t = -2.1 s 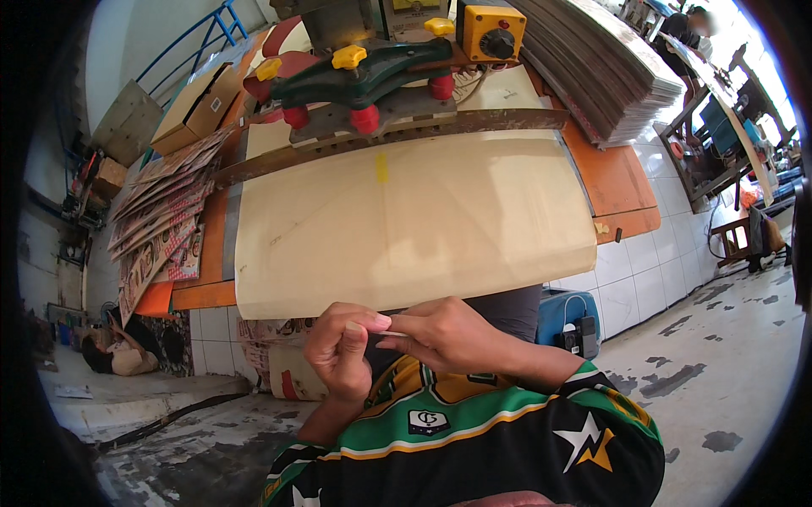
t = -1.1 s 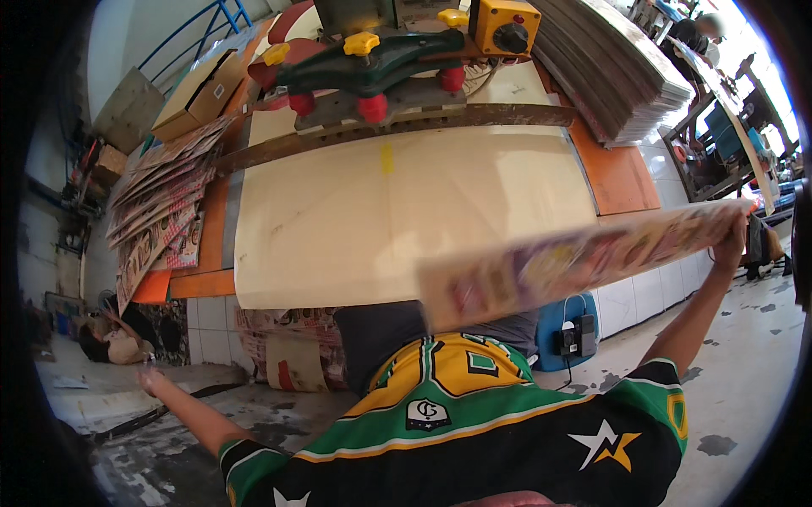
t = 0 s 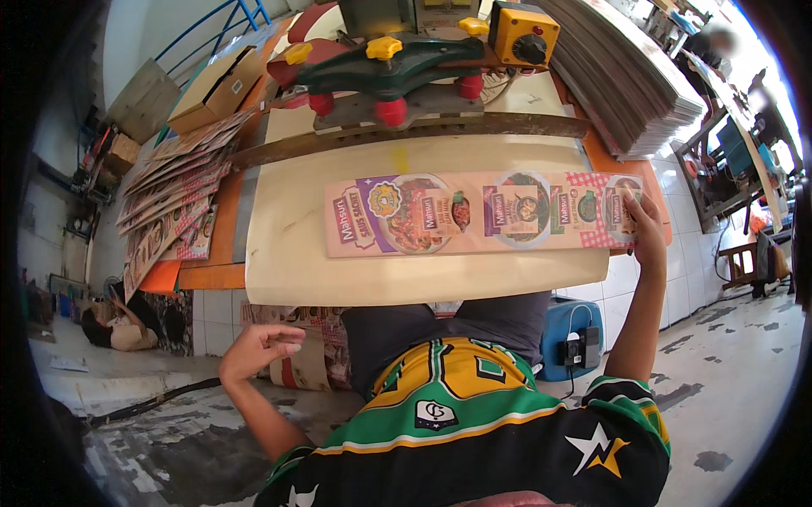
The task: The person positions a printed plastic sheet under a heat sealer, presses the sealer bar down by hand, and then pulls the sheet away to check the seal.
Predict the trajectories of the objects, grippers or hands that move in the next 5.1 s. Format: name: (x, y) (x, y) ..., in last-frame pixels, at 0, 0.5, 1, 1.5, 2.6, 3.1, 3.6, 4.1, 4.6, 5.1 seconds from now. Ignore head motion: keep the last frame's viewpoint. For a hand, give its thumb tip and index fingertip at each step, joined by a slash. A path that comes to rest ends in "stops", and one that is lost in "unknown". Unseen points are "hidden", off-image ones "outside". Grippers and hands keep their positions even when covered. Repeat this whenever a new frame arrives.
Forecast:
pink printed strip in plastic sleeve: (492, 212) (374, 223) (274, 264) (148, 153) (194, 123) stops
left hand: (296, 349)/(301, 328) (368, 344)/(386, 306) (300, 298)/(304, 276) (142, 173)/(151, 176) (221, 217)/(237, 224) (407, 495)/(486, 492) (511, 501)/outside outside outside outside
right hand: (630, 194)/(619, 189) (553, 212)/(538, 199) (497, 249)/(491, 251) (514, 229)/(511, 232) (514, 235)/(509, 235) (516, 234)/(511, 236) (522, 231)/(515, 234) stops

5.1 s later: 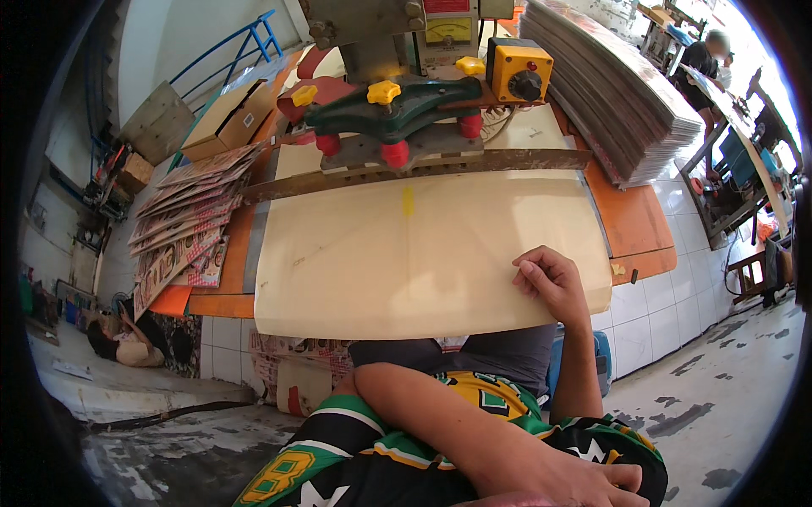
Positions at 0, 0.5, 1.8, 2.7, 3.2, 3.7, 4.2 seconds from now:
pink printed strip in plastic sleeve: (636, 55) (636, 55) (636, 55) (635, 54) (669, 90) (666, 92) (697, 124)
left hand: outside outside (442, 442)/(494, 433) (387, 429)/(390, 417) (394, 429)/(400, 419) stops

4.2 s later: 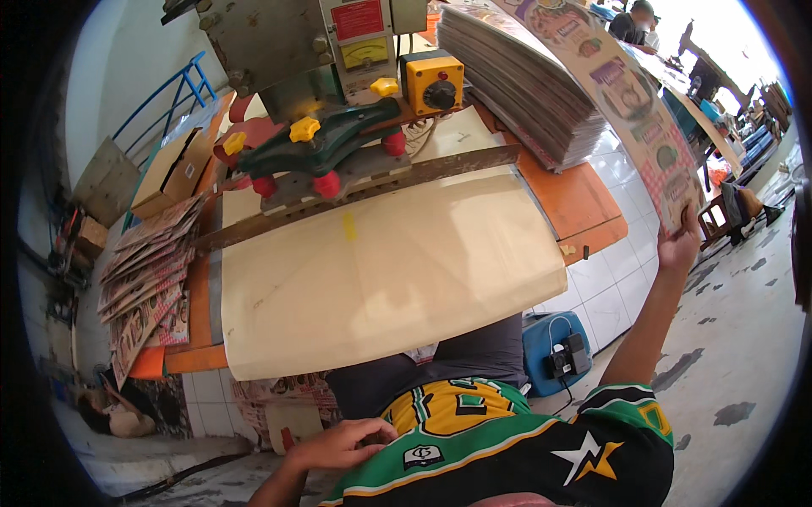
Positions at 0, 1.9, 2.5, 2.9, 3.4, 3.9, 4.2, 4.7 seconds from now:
pink printed strip in plastic sleeve: (624, 95) (389, 262) (389, 263) (385, 260) (390, 253) (385, 252) (387, 255) (385, 246)
left hand: (386, 450)/(394, 436) (212, 281)/(221, 271) (214, 278)/(223, 280) (214, 277)/(224, 275) (206, 292)/(216, 289) (200, 302)/(206, 293) (222, 305)/(223, 299) (237, 291)/(232, 275)
right hand: (692, 206)/(685, 191) (499, 195)/(490, 193) (505, 195)/(497, 196) (504, 192)/(489, 192) (519, 186)/(507, 187) (523, 195)/(511, 194) (518, 226)/(512, 223) (508, 211)/(505, 204)

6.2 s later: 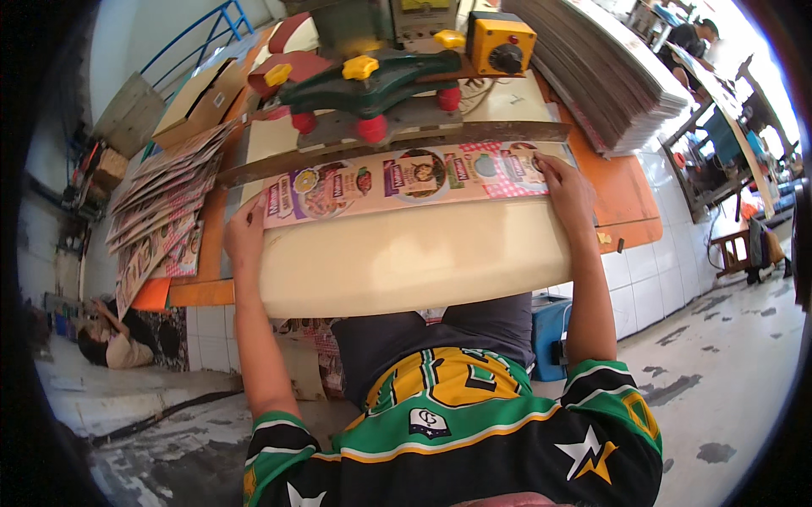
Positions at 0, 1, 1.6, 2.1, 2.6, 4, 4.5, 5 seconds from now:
left hand: (261, 199)/(260, 195) (263, 200)/(262, 194) (261, 201)/(261, 194) (262, 201)/(261, 195) (261, 223)/(262, 211) stops

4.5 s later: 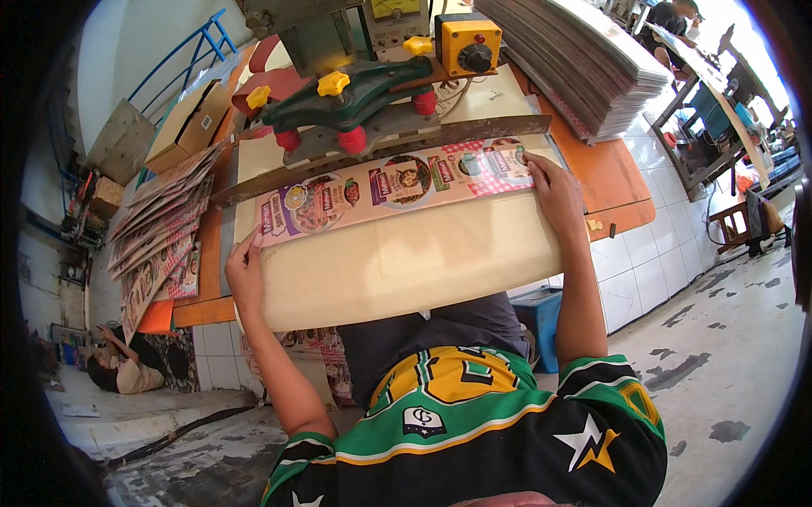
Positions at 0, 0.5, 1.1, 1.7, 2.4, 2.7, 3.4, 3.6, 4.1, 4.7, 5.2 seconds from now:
left hand: (257, 237)/(256, 227) (256, 237)/(256, 227) (256, 239)/(255, 226) (258, 237)/(256, 227) (257, 238)/(256, 227) (257, 231)/(255, 219) (262, 214)/(259, 200) (261, 215)/(259, 200) (261, 216)/(259, 200) (259, 215)/(251, 201) (255, 210)/(245, 199)
right hand: (533, 165)/(530, 156) (533, 166)/(529, 156) (533, 166)/(529, 156) (533, 165)/(529, 156) (533, 166)/(529, 156) (528, 165)/(528, 153) (520, 151)/(517, 145) (520, 149)/(517, 143) (520, 150)/(517, 144) (524, 152)/(521, 135) (535, 146)/(536, 127)

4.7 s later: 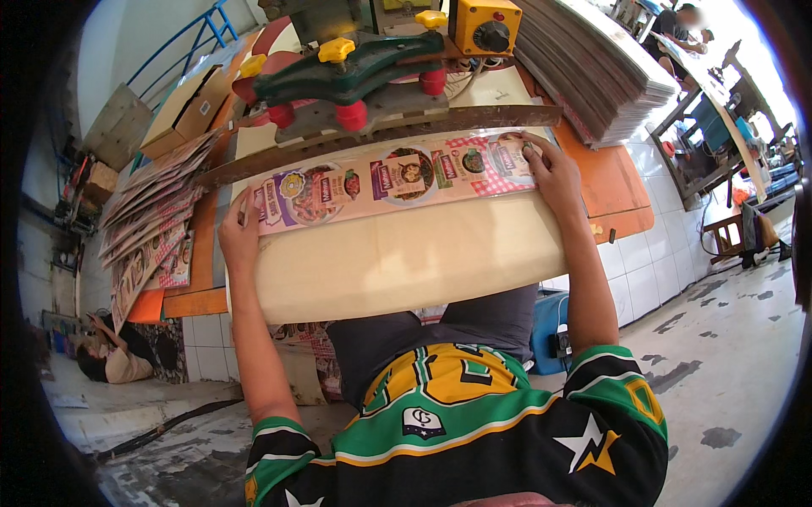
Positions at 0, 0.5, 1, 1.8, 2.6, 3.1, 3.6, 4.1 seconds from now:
left hand: (255, 203)/(248, 189) (252, 199)/(242, 187) (231, 207)/(210, 188) (210, 211)/(194, 198) (209, 211)/(198, 199) (212, 210)/(208, 200) stops
right hand: (528, 152)/(526, 135) (540, 147)/(541, 128) (557, 156)/(540, 148) (558, 155)/(540, 155) (550, 161)/(536, 163) stops

